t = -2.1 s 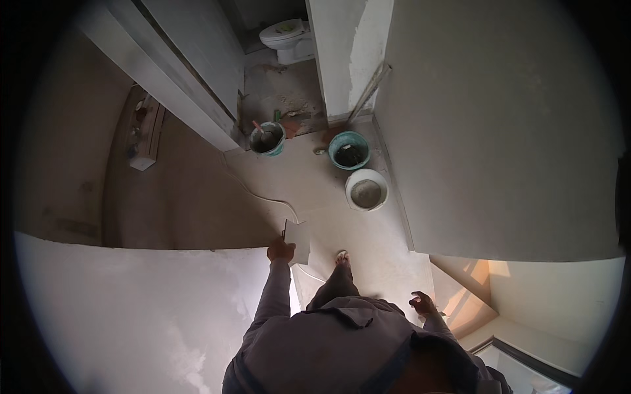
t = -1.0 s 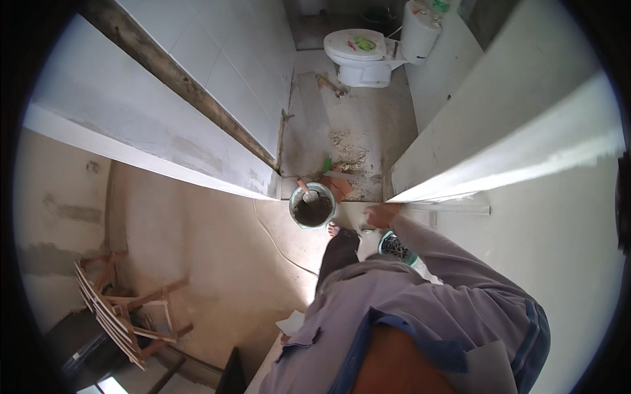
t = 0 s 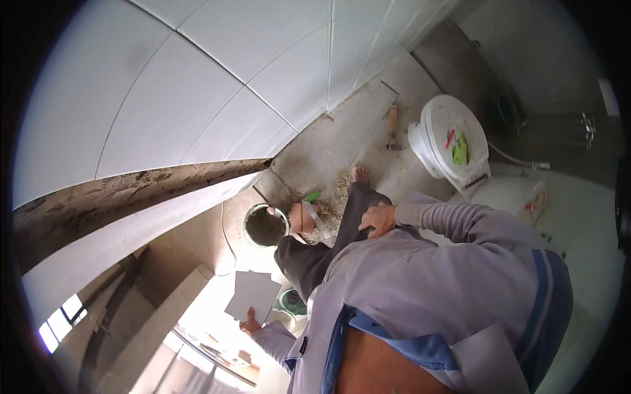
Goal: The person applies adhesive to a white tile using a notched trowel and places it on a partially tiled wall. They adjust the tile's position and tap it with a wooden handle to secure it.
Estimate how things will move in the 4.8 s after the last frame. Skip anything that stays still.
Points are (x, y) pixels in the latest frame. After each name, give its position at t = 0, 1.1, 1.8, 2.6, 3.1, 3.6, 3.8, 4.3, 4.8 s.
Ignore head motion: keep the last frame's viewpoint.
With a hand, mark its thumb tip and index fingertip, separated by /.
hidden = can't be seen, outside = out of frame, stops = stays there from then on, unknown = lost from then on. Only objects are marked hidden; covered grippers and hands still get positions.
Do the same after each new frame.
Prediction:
white ceramic tile: (253, 297) (349, 200) (342, 172) (333, 171) (323, 166) (313, 146) (307, 138) (306, 124) (305, 121)
white ceramic tile with ribbed terracotta back: hidden hidden hidden (340, 169) (334, 157) stops
left hand: (251, 308)/(246, 308) (343, 204)/(336, 210) (336, 174)/(331, 177) (326, 173)/(317, 173) (324, 173)/(317, 173) (308, 160)/(308, 160) (300, 149)/(299, 148) (297, 133)/(296, 133) (295, 130)/(292, 131)
right hand: (369, 239)/(366, 232) (355, 190)/(340, 180) (344, 162)/(342, 159) (325, 163)/(326, 160) (323, 151)/(324, 153) (326, 133)/(323, 135) (323, 134)/(320, 137) (335, 141)/(334, 145) (335, 142)/(333, 145)

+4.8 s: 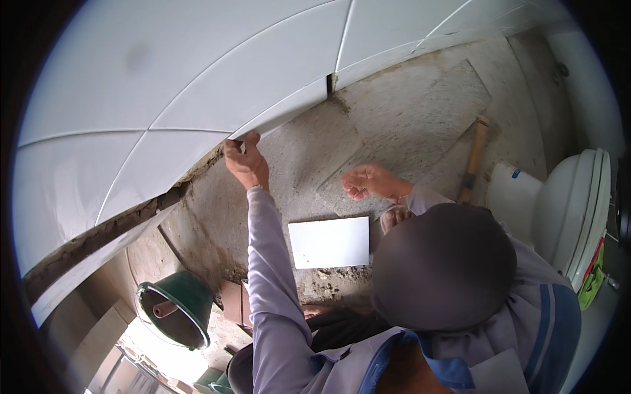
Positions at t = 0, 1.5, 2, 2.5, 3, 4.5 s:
right hand: (347, 179)/(342, 182) (390, 184)/(382, 162) (407, 189)/(394, 165) (337, 91)/(341, 88) (328, 82)/(337, 87) (332, 88)/(345, 92)

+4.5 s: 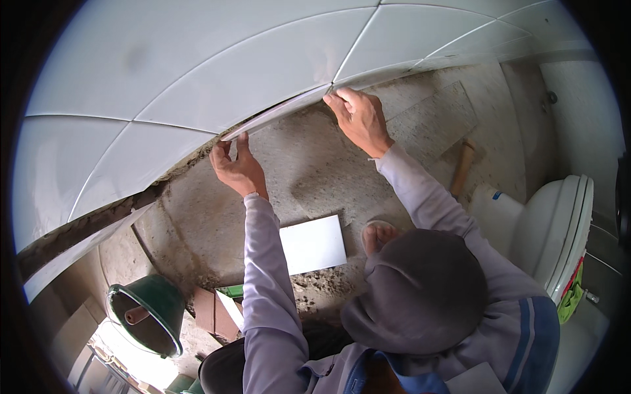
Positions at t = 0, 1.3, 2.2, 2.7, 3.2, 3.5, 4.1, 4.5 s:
white ceramic tile: (276, 111) (266, 115) (248, 151) (255, 127) (266, 115) (273, 109) (263, 119) (273, 113)
left hand: (242, 135)/(232, 140) (224, 131)/(221, 136) (208, 173)/(213, 171) (214, 142)/(219, 145) (225, 128)/(228, 135) (226, 127)/(230, 128) (200, 144)/(214, 140) (215, 129)/(227, 134)
right hand: (326, 98)/(338, 103) (314, 108)/(324, 109) (308, 108)/(301, 87) (301, 122)/(305, 95) (308, 126)/(315, 93) (311, 153)/(314, 121) (311, 125)/(316, 93) (314, 123)/(322, 91)

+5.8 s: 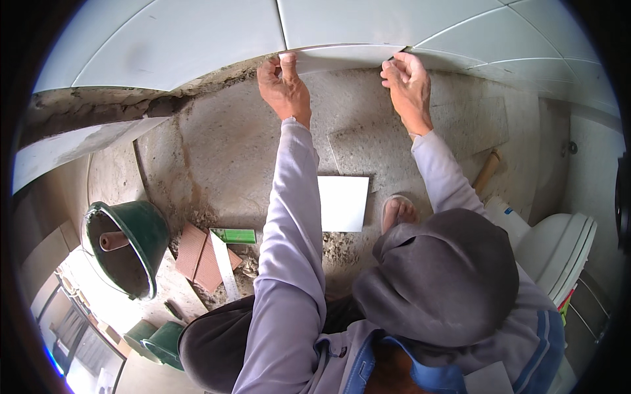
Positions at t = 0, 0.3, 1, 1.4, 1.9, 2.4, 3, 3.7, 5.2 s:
white ceramic tile: (341, 57) (342, 63) (245, 76) (242, 74) (217, 138) (208, 140) (206, 148) stops
white ceramic tile with ribbed terracotta back: (338, 204) (338, 204) (338, 204) (338, 204) (338, 204) (338, 204) (323, 209) (315, 132) (334, 57)
left hand: (287, 53)/(286, 62) (292, 68)/(291, 80) (188, 84)/(195, 88) (185, 84)/(191, 86) (175, 130)/(174, 139) (175, 144)/(167, 150) (178, 151)/(179, 144) (280, 168)/(274, 155) (296, 51)/(282, 62)
right hand: (381, 63)/(390, 55) (383, 64)/(396, 53) (294, 63)/(302, 70) (290, 59)/(296, 60) (245, 111)/(252, 120) (334, 190)/(329, 164) (327, 191)/(334, 182) (345, 130)/(347, 113) (357, 96)/(361, 84)

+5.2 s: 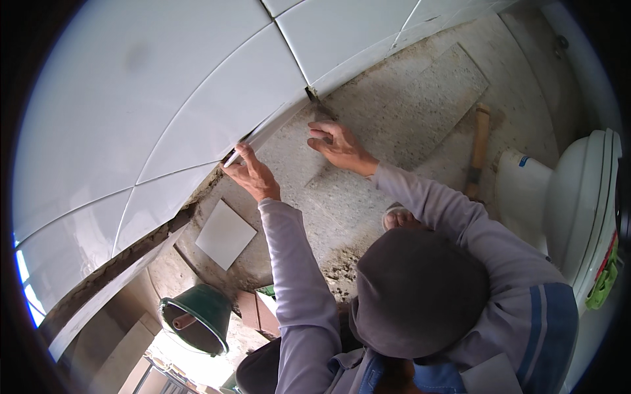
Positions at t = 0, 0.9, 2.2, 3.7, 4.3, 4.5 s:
white ceramic tile with ribbed terracotta back: (268, 128) outside (227, 366) (230, 357) stops
steel trowel with wooden handle: (184, 321) (184, 321) (174, 353) (184, 336) (201, 329) (210, 328)

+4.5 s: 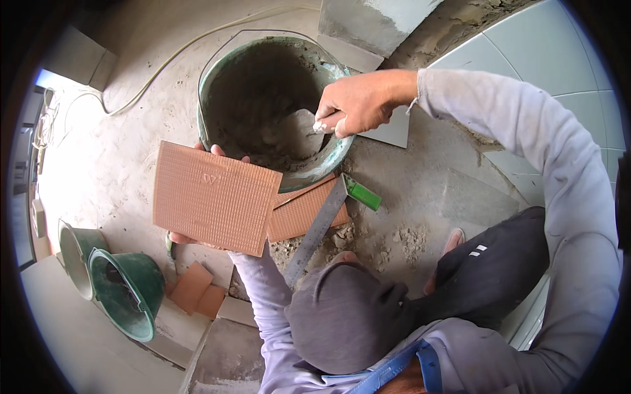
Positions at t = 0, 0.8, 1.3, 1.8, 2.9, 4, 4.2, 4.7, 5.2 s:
white ceramic tile with ribbed terracotta back: (216, 198) (235, 185) (271, 168) (284, 184) (270, 188) (279, 175) (244, 178) (239, 174) (232, 173)
steel trowel with wooden handle: (304, 132) (331, 75) (304, 120) (320, 144) (327, 110) (378, 114) (358, 66) (329, 127) (336, 142)
left hand: (172, 247)/(183, 158) (169, 230)/(181, 168) (172, 205)/(203, 136) (201, 231)/(221, 166) (181, 229)/(210, 153) (196, 219)/(225, 150) (177, 239)/(215, 129) (174, 218)/(193, 141) (171, 225)/(179, 146)
right hand: (342, 125)/(354, 123) (418, 134)/(398, 94) (366, 143)/(363, 127) (379, 133)/(369, 124) (415, 84)/(401, 64) (427, 144)/(429, 125) (440, 131)/(429, 95) (437, 173)/(413, 137) (398, 168)/(392, 148)

